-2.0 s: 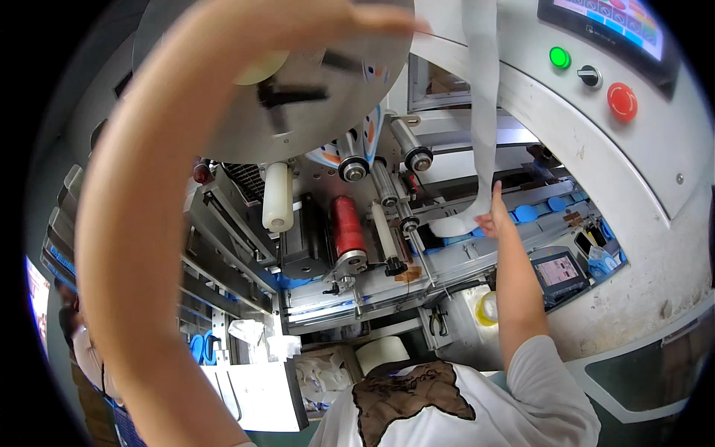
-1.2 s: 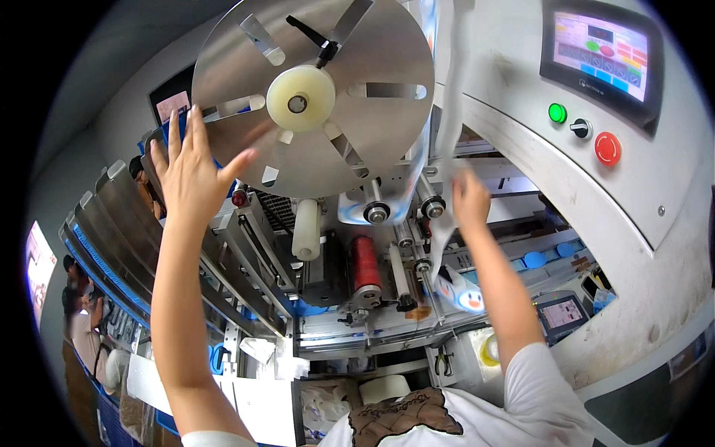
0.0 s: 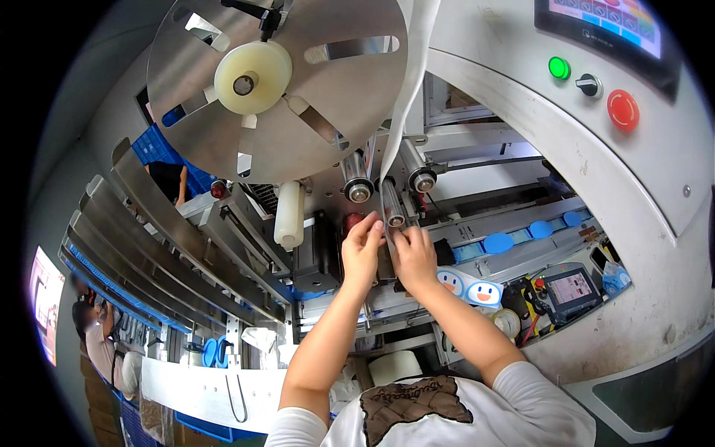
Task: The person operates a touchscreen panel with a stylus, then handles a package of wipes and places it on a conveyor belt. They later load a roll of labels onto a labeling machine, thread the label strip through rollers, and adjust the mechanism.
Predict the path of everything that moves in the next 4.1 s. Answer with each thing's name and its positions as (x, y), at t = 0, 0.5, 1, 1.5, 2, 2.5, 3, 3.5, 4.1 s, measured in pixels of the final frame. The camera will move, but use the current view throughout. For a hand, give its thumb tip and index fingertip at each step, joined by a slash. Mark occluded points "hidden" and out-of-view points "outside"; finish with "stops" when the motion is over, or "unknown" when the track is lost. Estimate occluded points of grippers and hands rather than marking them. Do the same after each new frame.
slotted metal label reel: (260, 77) (260, 77) (260, 77) (260, 77) (246, 81) (251, 82) (262, 74) stops
printed label strip: (391, 156) (398, 218) (411, 186) (409, 162) (406, 159) (391, 154) (396, 156) (389, 159) (400, 159)
left hand: (379, 224)/(377, 213) (373, 202)/(394, 199) (381, 206)/(394, 196) (347, 212)/(347, 207) (165, 141)/(195, 110) (348, 22)/outside (415, 160)/(398, 69) (445, 250)/(421, 232) (436, 237)/(436, 238)
right hand: (400, 249)/(396, 233) (448, 228)/(447, 211) (434, 173)/(426, 162) (452, 190)/(449, 182) (456, 210)/(454, 204) (473, 244)/(474, 239) (438, 203)/(440, 187) (444, 249)/(441, 230) (444, 238)/(448, 221)

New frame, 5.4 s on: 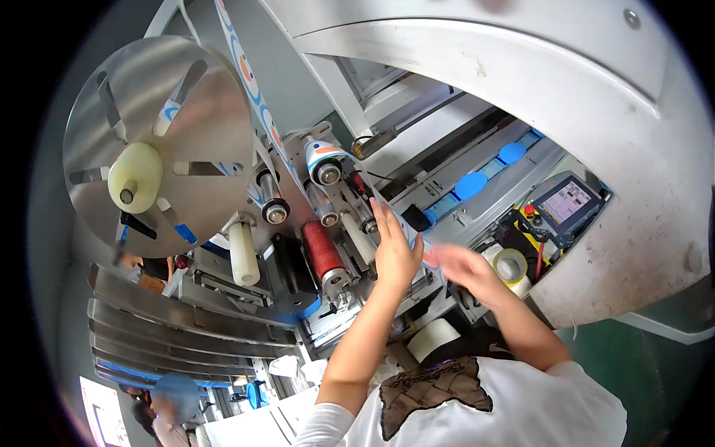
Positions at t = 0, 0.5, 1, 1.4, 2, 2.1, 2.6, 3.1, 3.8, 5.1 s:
printed label strip: (322, 153) (315, 159) (313, 163) (284, 190) (287, 187) (288, 185) (287, 186) (285, 186) (286, 187) (281, 192)
left hand: (416, 235)/(385, 205) (425, 253)/(414, 235) (422, 249)/(409, 231) (413, 234)/(402, 213) (413, 229)/(402, 209) (414, 230)/(402, 209) (417, 235)/(399, 211) (417, 235)/(399, 211) (414, 234)/(402, 213) (419, 241)/(402, 222)
right hand: (444, 283)/(432, 260) (375, 220)/(364, 203) (370, 217)/(365, 187) (361, 226)/(365, 191) (362, 224)/(365, 189) (361, 223)/(365, 188) (361, 224)/(365, 189) (360, 223)/(364, 189) (361, 223)/(363, 188) (381, 224)/(370, 207)

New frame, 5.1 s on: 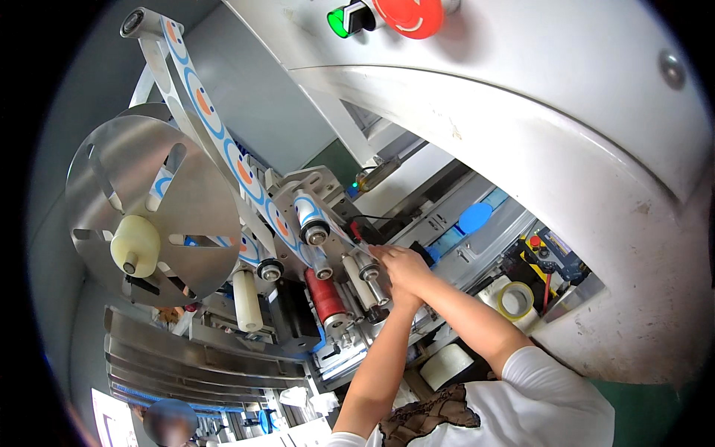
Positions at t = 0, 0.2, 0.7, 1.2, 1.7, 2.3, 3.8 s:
right hand: (386, 263)/(374, 246) (393, 268)/(382, 249) (392, 274)/(385, 251) (380, 254)/(366, 227) (381, 250)/(372, 230) (381, 248)/(381, 240) (394, 254)/(396, 245)

